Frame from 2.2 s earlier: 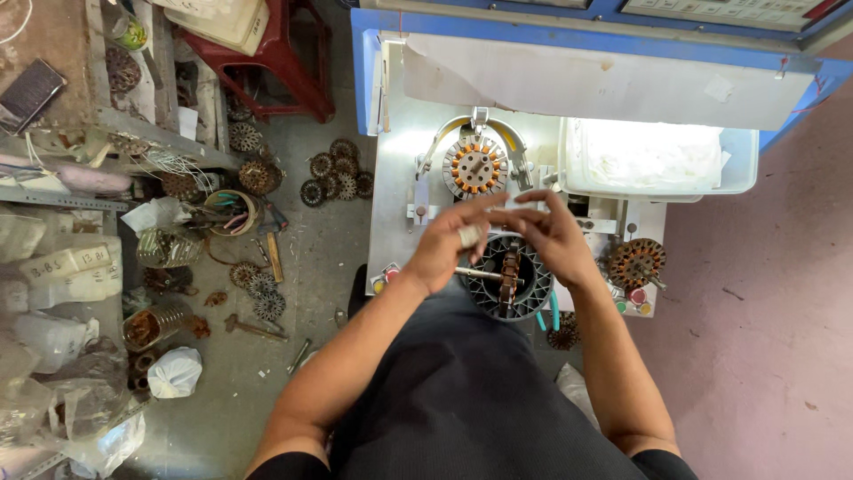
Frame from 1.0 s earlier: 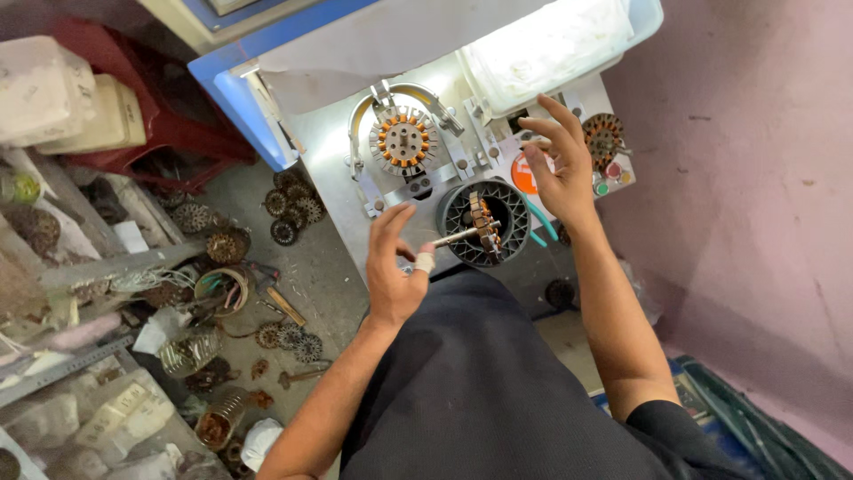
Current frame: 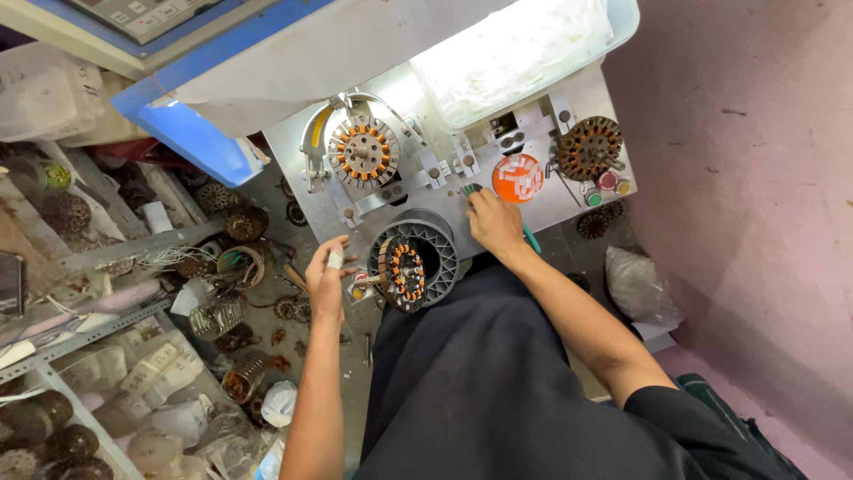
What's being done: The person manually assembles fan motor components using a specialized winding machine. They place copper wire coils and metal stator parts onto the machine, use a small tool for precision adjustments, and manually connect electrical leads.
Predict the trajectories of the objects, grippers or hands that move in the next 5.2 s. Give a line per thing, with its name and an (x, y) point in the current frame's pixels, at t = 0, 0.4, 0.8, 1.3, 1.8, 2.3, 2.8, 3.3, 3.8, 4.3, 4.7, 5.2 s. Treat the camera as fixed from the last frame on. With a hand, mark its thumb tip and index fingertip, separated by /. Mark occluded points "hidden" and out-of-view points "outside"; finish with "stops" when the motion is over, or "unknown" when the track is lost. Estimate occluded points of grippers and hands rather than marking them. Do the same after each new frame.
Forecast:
copper-wound stator with shaft: (361, 153) (361, 153) (361, 153) (361, 153) (361, 153) (361, 153) (361, 153) (361, 153) (349, 168) (359, 173) (416, 191) (505, 182)
thin metal hex key: hidden hidden (436, 200) (412, 190) (417, 187) (410, 185) (412, 183) hidden hidden hidden hidden (449, 220)
left hand: (338, 245)/(346, 236) (386, 213)/(386, 205) (424, 193)/(429, 183) (385, 168)/(383, 160) (387, 171)/(382, 160) (384, 175)/(379, 161) (390, 171)/(384, 159) (374, 225)/(381, 206) (355, 279)/(361, 258) (383, 214)/(347, 172) (392, 186)/(372, 167) (370, 176)/(372, 171)
right hand: (468, 213)/(472, 205) (466, 206)/(472, 203) (436, 204)/(437, 201) (421, 208)/(420, 186) (429, 187)/(425, 194) (420, 192)/(419, 200) (417, 198)/(428, 193) (465, 225)/(473, 216) (322, 172)/(335, 166) (340, 177)/(349, 170) (421, 197)/(430, 193) (513, 189)/(517, 189)

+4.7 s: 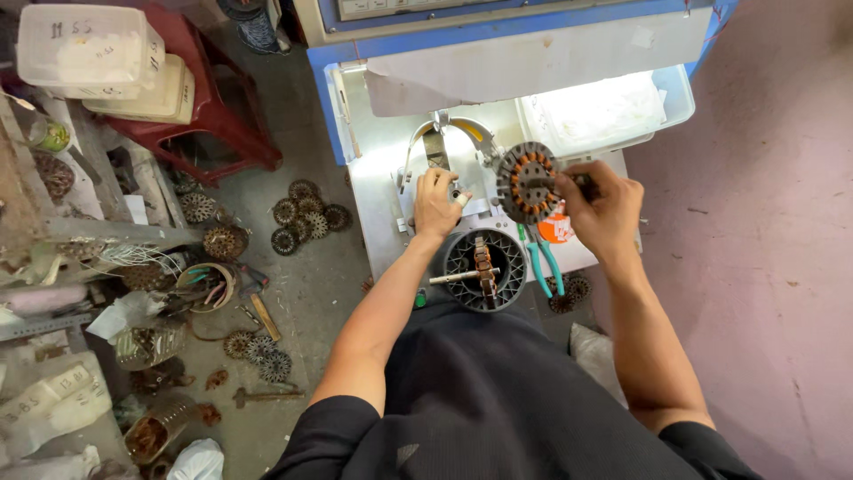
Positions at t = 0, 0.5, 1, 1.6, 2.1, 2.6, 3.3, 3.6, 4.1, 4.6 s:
copper-wound stator with shaft: (530, 183) (566, 207) (553, 188) (547, 188) (555, 188) (579, 187) stops
bare grey unwound stator: hidden hidden hidden hidden hidden hidden hidden (298, 246) (298, 246) (294, 272)
left hand: (471, 196)/(456, 177) (459, 181)/(457, 179) (459, 161)/(460, 156) (454, 153)/(455, 148) (464, 167)/(472, 167) (457, 178)/(465, 167) (379, 354)/(367, 343) (410, 381)/(385, 384) (378, 352)/(347, 360) (381, 348)/(354, 355)
right hand: (563, 173)/(567, 172) (588, 205)/(590, 206) (578, 175)/(580, 177) (574, 179)/(577, 176) (567, 200)/(590, 172) (543, 229)/(548, 206) (365, 382)/(348, 363) (345, 339)/(347, 336) (293, 250)/(294, 240) (283, 266)/(280, 266)

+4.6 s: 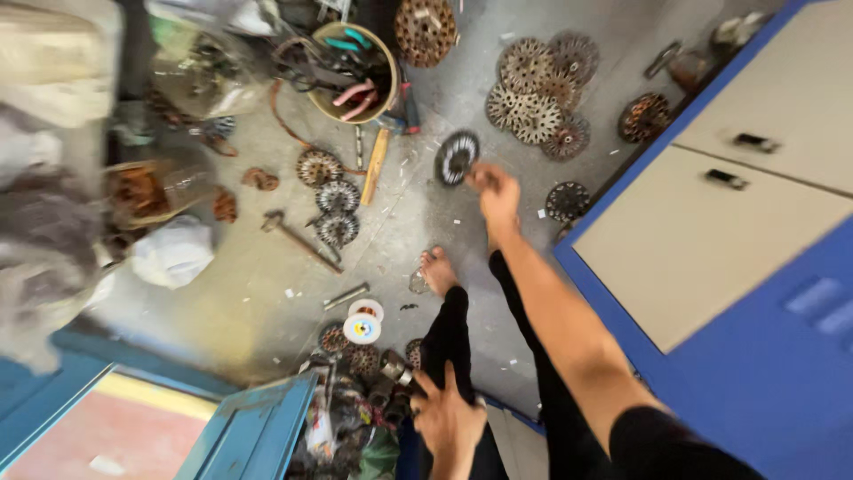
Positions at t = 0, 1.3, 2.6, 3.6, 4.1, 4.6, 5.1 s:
bare grey unwound stator: (457, 157) outside outside outside outside outside outside
left hand: (481, 404)/(445, 361) outside outside outside outside outside outside
right hand: (476, 172)/(473, 168) outside outside outside outside outside outside

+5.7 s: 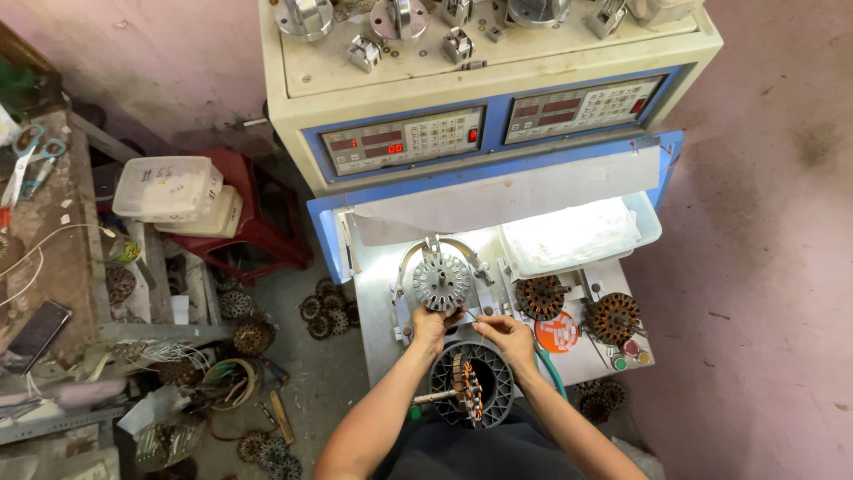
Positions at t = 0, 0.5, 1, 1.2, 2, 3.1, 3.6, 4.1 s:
thin metal hex key: (472, 317) (468, 317) (470, 310) (468, 314) (454, 319) hidden hidden (458, 330)
left hand: (455, 302)/(452, 294) (456, 305)/(454, 296) (455, 306)/(455, 295) (454, 305)/(450, 294) (442, 311)/(440, 302) (474, 299)/(433, 253) stops
right hand: (482, 326)/(481, 319) (477, 330)/(478, 323) (480, 327)/(481, 320) (479, 327)/(480, 321) (464, 333)/(461, 330) (463, 333)/(453, 325) (461, 336)/(453, 330) (463, 333)/(458, 335)

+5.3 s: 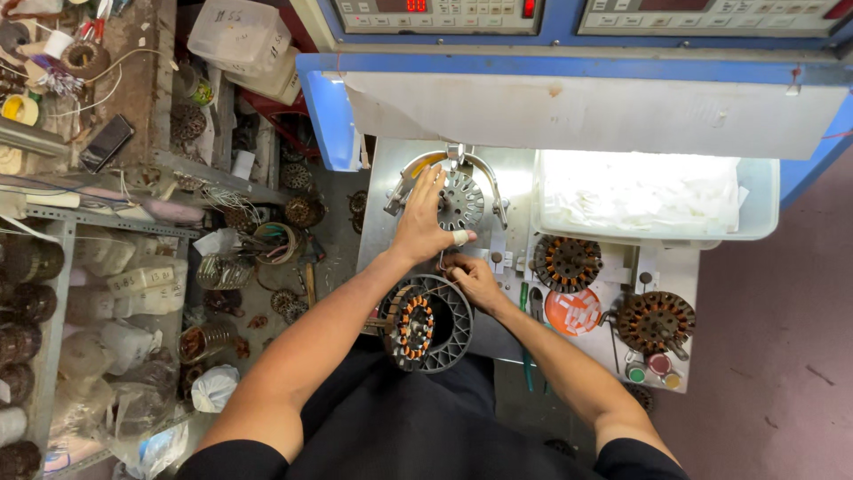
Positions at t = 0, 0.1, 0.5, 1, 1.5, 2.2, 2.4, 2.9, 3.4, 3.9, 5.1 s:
thin metal hex key: (443, 261) (442, 261) (432, 254) (417, 260) (419, 257) (422, 250) (418, 251) (417, 253) (417, 250) (417, 248) hidden
left hand: (473, 238)/(442, 170) (474, 239)/(441, 171) (423, 237)/(410, 212) (445, 246)/(452, 241) (440, 244)/(448, 233) (448, 239)/(451, 223) (446, 236)/(451, 225) (444, 235)/(450, 224) (445, 232)/(451, 224) (442, 233)/(448, 224) (449, 240)/(428, 181)
right hand: (453, 271)/(439, 269) (452, 271)/(440, 271) (453, 264)/(444, 261) (455, 261)/(444, 265) (447, 263)/(440, 269) (450, 263)/(448, 267) (448, 263)/(442, 267) (445, 261)/(439, 266) (445, 256)/(438, 259) (437, 254)/(435, 259) (459, 242)/(468, 230)

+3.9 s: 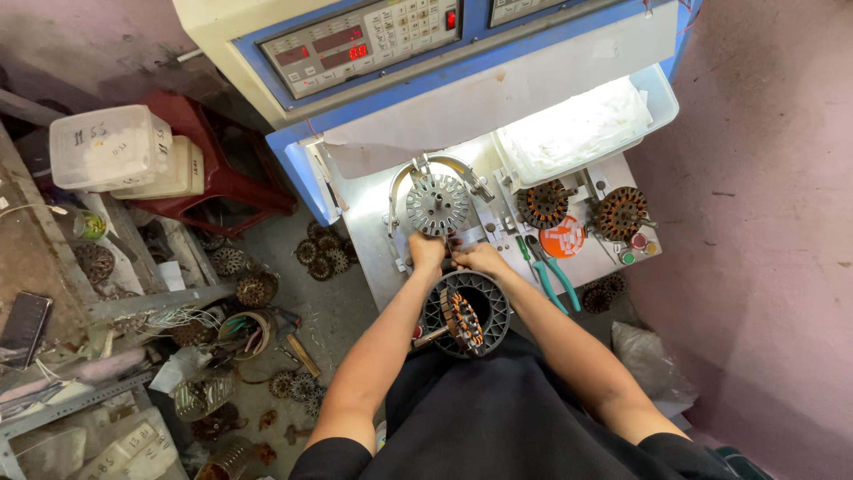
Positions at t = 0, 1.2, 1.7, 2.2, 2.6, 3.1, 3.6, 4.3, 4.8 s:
bare grey unwound stator: (437, 205) (447, 203) (448, 201) (450, 202) (452, 199) (455, 205) stops
thin metal hex key: (450, 251) hidden (518, 275) stops
left hand: (444, 234)/(444, 224) (471, 230)/(429, 190) (473, 230)/(434, 191) (473, 229)/(434, 191) (474, 228)/(434, 190) (469, 230)/(426, 198) (435, 332)/(428, 326) (435, 337)/(424, 324) (430, 328)/(422, 324)
right hand: (447, 254)/(447, 261) (463, 234)/(465, 220) (445, 211)/(442, 198) (443, 210)/(441, 196) (445, 202)/(439, 193) (458, 244)/(462, 210) (450, 175)/(437, 153) (494, 210)/(486, 206) (486, 212)/(480, 211)

